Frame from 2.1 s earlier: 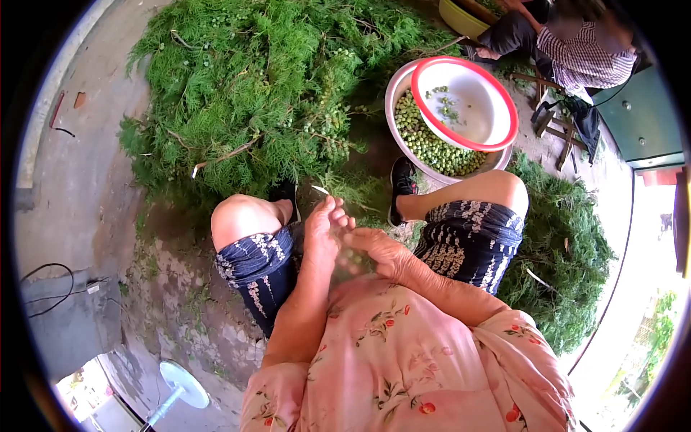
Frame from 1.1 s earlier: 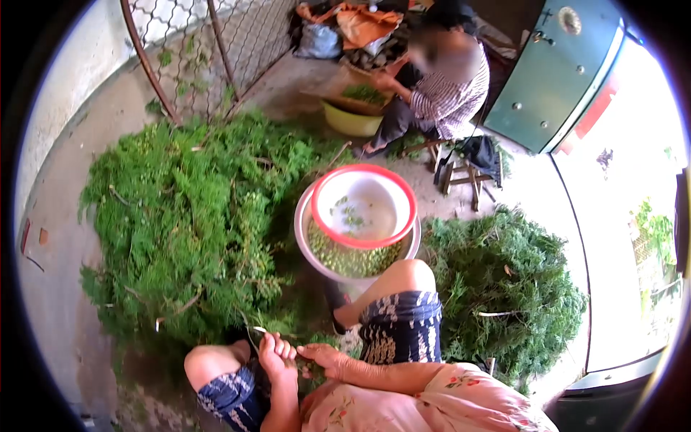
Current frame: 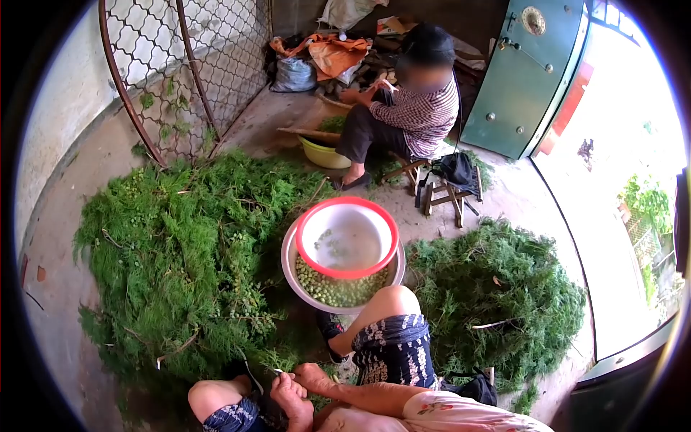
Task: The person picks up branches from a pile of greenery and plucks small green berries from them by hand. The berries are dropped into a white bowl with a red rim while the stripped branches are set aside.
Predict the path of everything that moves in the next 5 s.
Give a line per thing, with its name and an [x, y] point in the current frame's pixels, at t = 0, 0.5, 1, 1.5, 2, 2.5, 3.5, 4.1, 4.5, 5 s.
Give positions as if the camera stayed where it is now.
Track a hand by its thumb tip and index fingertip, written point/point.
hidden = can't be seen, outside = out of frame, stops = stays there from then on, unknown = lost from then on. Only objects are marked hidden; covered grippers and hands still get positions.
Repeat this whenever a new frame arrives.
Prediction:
small leafy cypress branch: [287, 367] [287, 368] [275, 372] [288, 376] [289, 369] [288, 374] [283, 360] [269, 350] [255, 338] [249, 345]
left hand: [281, 372]/[291, 378] [281, 371]/[291, 377] [264, 371]/[275, 376] [271, 368]/[280, 374] [276, 365]/[285, 370] [272, 369]/[282, 373] [264, 352]/[274, 356] [291, 370]/[290, 364] [287, 372]/[287, 371] [268, 365]/[265, 363]
right hand: [290, 378]/[297, 378] [289, 374]/[298, 375] [312, 333]/[320, 340] [362, 237]/[353, 243] [367, 239]/[375, 244] [391, 226]/[386, 227] [361, 230]/[360, 230] [283, 348]/[289, 352] [297, 362]/[290, 352] [294, 380]/[285, 369]

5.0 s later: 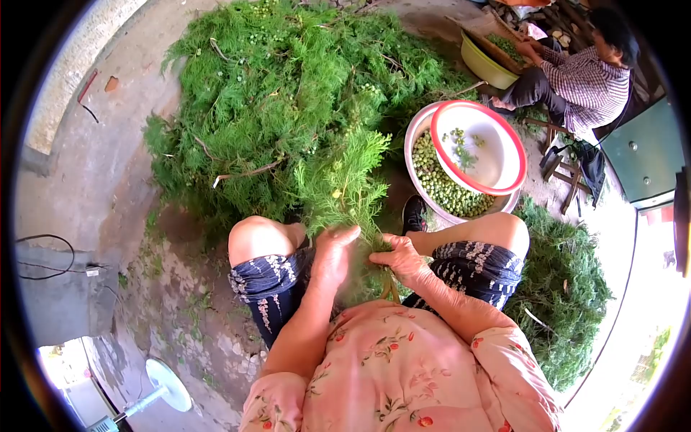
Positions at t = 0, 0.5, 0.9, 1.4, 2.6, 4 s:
small leafy cypress branch: [345, 194] [357, 199] [358, 198] [348, 195] [359, 212] [370, 208]
left hand: [357, 226]/[352, 222] [362, 233]/[362, 228] [361, 237]/[359, 223] [347, 224]/[354, 211] [366, 243]/[363, 219] [365, 240]/[366, 227]
right hand: [371, 256]/[367, 240] [365, 230]/[368, 210] [387, 214]/[385, 218] [366, 260]/[368, 260] [376, 234]/[377, 225] [396, 212]/[396, 207]

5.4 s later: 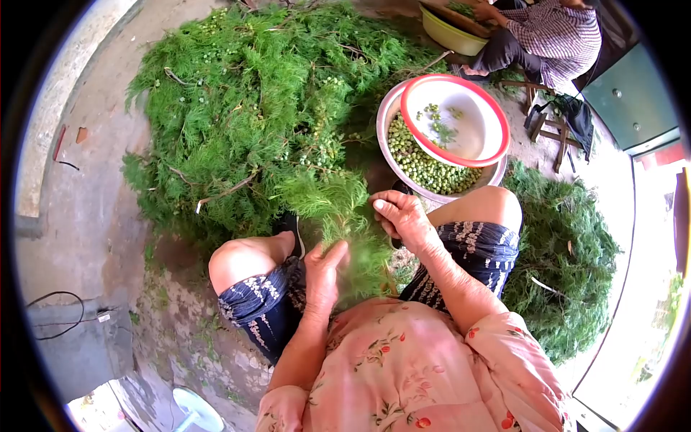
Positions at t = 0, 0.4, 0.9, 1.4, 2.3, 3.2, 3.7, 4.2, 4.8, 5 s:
small leafy cypress branch: [343, 218] [355, 222] [366, 235] [367, 238] [353, 234] [356, 235] [321, 234] [342, 209] [330, 194] [305, 181]
left hand: [343, 242]/[344, 241] [357, 249]/[359, 248] [360, 250]/[362, 248] [358, 243]/[355, 247] [343, 243]/[345, 242] [344, 240]/[349, 241] [303, 234]/[307, 238] [329, 216]/[328, 213] [293, 178]/[300, 174] [265, 164]/[275, 158]
right hand: [376, 203]/[373, 203] [367, 216]/[368, 216] [373, 209]/[371, 209] [372, 216]/[374, 216] [362, 229]/[359, 214] [354, 239]/[349, 241] [428, 167]/[426, 173] [486, 122]/[478, 121] [391, 176]/[382, 168] [330, 203]/[323, 176]

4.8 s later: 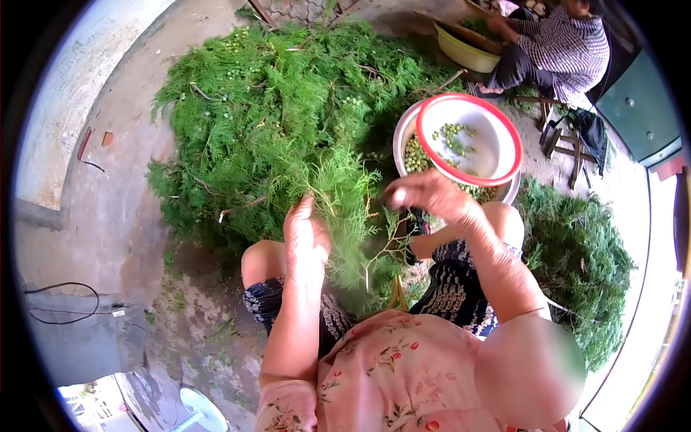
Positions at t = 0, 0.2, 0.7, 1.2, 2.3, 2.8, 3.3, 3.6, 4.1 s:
small leafy cypress branch: [343, 211] [320, 198] [257, 114] [308, 112] [311, 119] [302, 102] [295, 102] [300, 110] [303, 108]
left hand: [310, 195]/[316, 191] [285, 181]/[294, 176] [267, 132]/[261, 123] [301, 137]/[303, 138] [297, 121]/[302, 125] [300, 123]/[302, 125] [297, 128]/[297, 133] [302, 128]/[299, 139] [302, 121]/[303, 125]
right hand: [397, 195]/[391, 188] [341, 219]/[337, 194] [300, 125]/[301, 124] [314, 93]/[317, 94] [332, 76]/[345, 69] [316, 121]/[319, 113] [331, 86]/[331, 81] [319, 102]/[334, 92] [311, 120]/[324, 132]

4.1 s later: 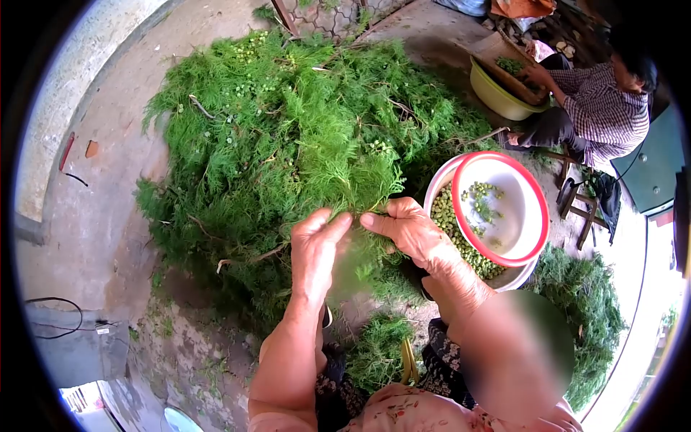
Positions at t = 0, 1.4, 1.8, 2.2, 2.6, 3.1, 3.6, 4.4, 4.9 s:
small leafy cypress branch: [351, 194] [305, 213] [297, 238] [330, 251] [504, 208] hidden hidden hidden hidden
large cypress branch with thick stem and berries: [319, 232] [319, 232] [319, 232] [319, 232] [319, 232] [319, 232] [319, 232] [321, 224] [293, 211]
left hand: [348, 215]/[349, 219] [300, 214]/[322, 199] [280, 210]/[303, 196] [244, 197]/[253, 197] [215, 209]/[222, 211] [204, 216]/[211, 220] [188, 224]/[193, 225] [222, 223]/[224, 223] [240, 257]/[237, 257]
right hand: [361, 217]/[376, 235] [410, 219]/[407, 198] [365, 263]/[357, 256] [400, 243]/[395, 237] [539, 240]/[537, 240] [566, 256]/[565, 258] [339, 235]/[335, 234] [340, 248]/[344, 243] [329, 219]/[332, 214]

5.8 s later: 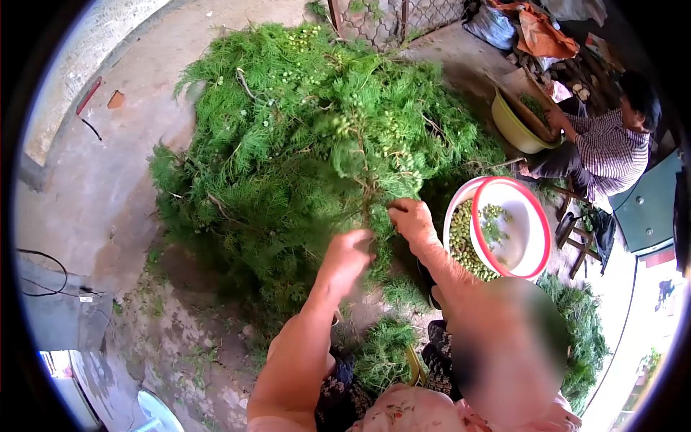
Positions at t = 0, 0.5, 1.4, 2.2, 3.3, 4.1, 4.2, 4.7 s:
large cypress branch with thick stem and berries: [356, 178] [379, 173] [389, 167] [395, 180] [390, 185] [374, 196] [374, 199] [382, 213]
left hand: [366, 256]/[372, 233] [396, 251]/[398, 232] [404, 233]/[408, 229] [414, 243]/[417, 236] [367, 200]/[370, 201] [314, 195]/[304, 191] [355, 204]/[339, 190] [371, 241]/[366, 237]
right hand: [389, 210]/[388, 205] [396, 201]/[392, 187] [412, 194]/[408, 192] [424, 207]/[420, 213] [413, 219]/[409, 221] [389, 247]/[386, 244] [386, 251]/[384, 251] [384, 263]/[384, 256]

